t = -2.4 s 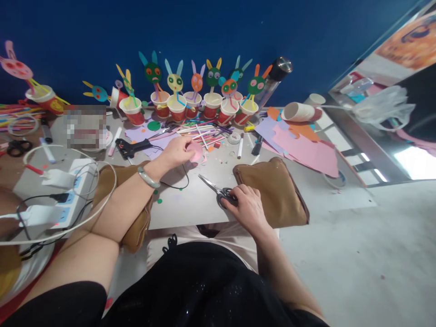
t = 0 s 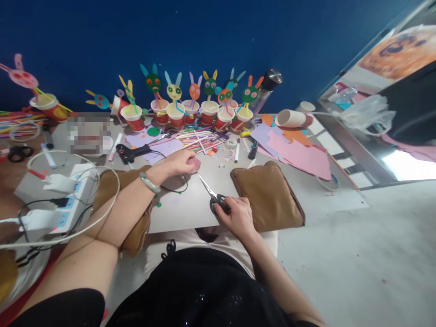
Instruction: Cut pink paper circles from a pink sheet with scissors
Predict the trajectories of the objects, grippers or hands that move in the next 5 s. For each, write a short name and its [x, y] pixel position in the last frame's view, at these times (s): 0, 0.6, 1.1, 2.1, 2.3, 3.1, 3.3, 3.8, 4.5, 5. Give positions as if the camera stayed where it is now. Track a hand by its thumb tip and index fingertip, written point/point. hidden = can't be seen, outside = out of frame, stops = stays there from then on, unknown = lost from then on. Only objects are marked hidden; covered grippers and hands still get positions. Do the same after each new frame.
black-handled scissors: [214, 197] [300, 165] [291, 176] stops
pink paper circle: [194, 164] [195, 167] [199, 168] [201, 176] [200, 177] [197, 179] stops
left hand: [191, 167]/[189, 164] [191, 167]/[187, 165] [194, 170]/[197, 164] [199, 176]/[199, 174] [198, 175]/[197, 177] [192, 175]/[189, 175] [192, 174]/[185, 173] [168, 127]/[167, 118] [182, 154]/[183, 153] [183, 153]/[184, 152]
right hand: [217, 203]/[224, 210] [297, 172]/[303, 180] [298, 180]/[310, 181] [207, 173]/[208, 172] [213, 176]/[213, 173] [212, 177]/[211, 173] [212, 178]/[211, 173] [222, 186]/[221, 184] [190, 201]/[190, 204] [176, 200]/[179, 200]

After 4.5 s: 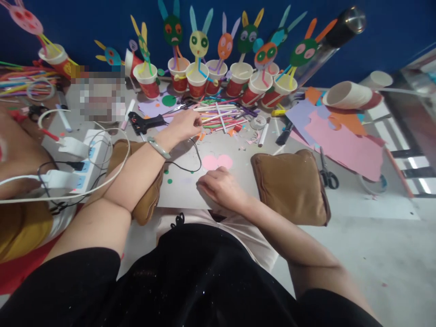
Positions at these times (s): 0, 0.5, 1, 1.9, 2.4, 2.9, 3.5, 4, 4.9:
pink paper circle: [211, 163] [211, 163] [211, 163] [211, 163] [211, 163] hidden hidden [211, 153] [211, 153]
left hand: [198, 130]/[199, 129] [200, 128]/[201, 128] [202, 130]/[203, 130] [202, 134]/[205, 133] [207, 145]/[211, 143] unknown
right hand: [202, 182]/[201, 185] [188, 179]/[190, 179] [199, 176]/[199, 178] [219, 146]/[221, 139] [221, 159]/[223, 155] [234, 171]/[226, 163] [228, 181]/[220, 173] [177, 214]/[181, 190] [211, 182]/[211, 185]

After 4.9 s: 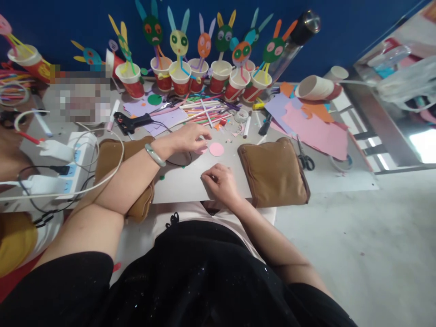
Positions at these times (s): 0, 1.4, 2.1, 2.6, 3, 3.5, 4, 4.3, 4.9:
yellow glue stick: [259, 105] [259, 105] [259, 105] [259, 105] [259, 105] [259, 105] [259, 105] [258, 104] [283, 110]
left hand: [206, 143]/[210, 142] [213, 220]/[229, 191] [210, 215]/[230, 187] [204, 206]/[227, 184] [201, 205]/[227, 185] [202, 195]/[226, 185] [203, 197]/[227, 185] [203, 202]/[227, 186] [204, 209]/[227, 186]
right hand: [204, 174]/[203, 178] [239, 138]/[239, 141] [242, 146]/[243, 149] [296, 145]/[293, 149] [334, 165]/[342, 162] [321, 162]/[329, 160] [269, 123]/[265, 121] [257, 104]/[258, 104] [284, 101]/[286, 109]

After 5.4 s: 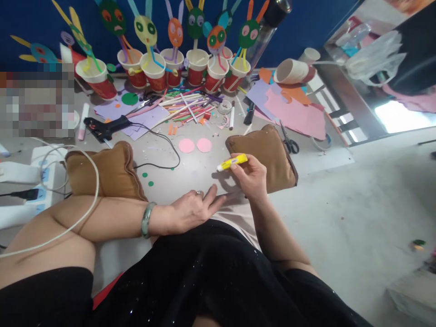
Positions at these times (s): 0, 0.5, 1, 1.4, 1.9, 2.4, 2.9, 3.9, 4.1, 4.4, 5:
yellow glue stick: [233, 162] [217, 161] [210, 161] [219, 156] [210, 163] [212, 164] [220, 158] [212, 162] [218, 157] [213, 161] [216, 161]
left hand: [207, 206]/[226, 198] [201, 194]/[217, 181] [198, 192]/[216, 182] [198, 195]/[216, 181] [202, 202]/[217, 182] stops
right hand: [231, 163]/[233, 155] [213, 164]/[217, 161] [208, 167]/[207, 162] [214, 161]/[214, 157] [209, 167]/[206, 162] [209, 168]/[207, 163] [216, 163]/[216, 157] [209, 166]/[206, 161] [213, 163]/[211, 155] [210, 165]/[207, 159] [211, 165]/[209, 159]

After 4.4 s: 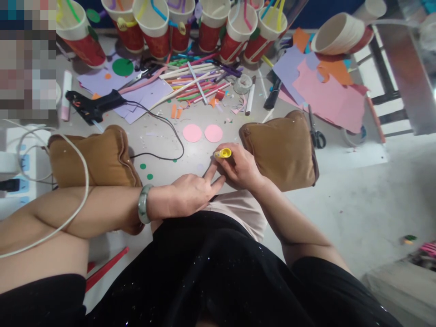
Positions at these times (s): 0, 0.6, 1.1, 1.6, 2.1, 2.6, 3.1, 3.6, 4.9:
yellow glue stick: [223, 153] [227, 154] [226, 153] [243, 144] [234, 153] [221, 166] [228, 162] [242, 152] [239, 165]
left hand: [208, 200]/[224, 176] [208, 199]/[224, 176] [207, 198]/[223, 176] [203, 191]/[223, 179] [208, 192]/[222, 178] [212, 200]/[224, 178] [210, 202]/[223, 179] [210, 201]/[221, 180] [212, 194]/[225, 183]
right hand: [220, 159]/[216, 151] [221, 158]/[219, 151] [223, 157]/[221, 151] [235, 149]/[241, 141] [226, 159]/[231, 149] [217, 170]/[214, 162] [223, 164]/[223, 157] [234, 159]/[239, 150] [232, 167]/[220, 165]

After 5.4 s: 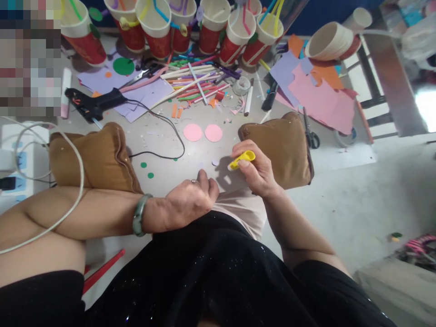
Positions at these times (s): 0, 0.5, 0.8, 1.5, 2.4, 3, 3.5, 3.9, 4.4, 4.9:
yellow glue stick: [243, 160] [211, 163] [207, 165] [203, 165] [203, 163] [207, 160] [210, 163] [225, 149] [265, 89] [264, 91]
right hand: [239, 161]/[231, 159] [209, 169]/[204, 160] [207, 173]/[201, 164] [202, 172]/[197, 164] [203, 168]/[199, 160] [205, 166]/[202, 158] [206, 168]/[202, 160] [218, 154]/[217, 145] [254, 83]/[268, 87] [245, 93]/[260, 99]

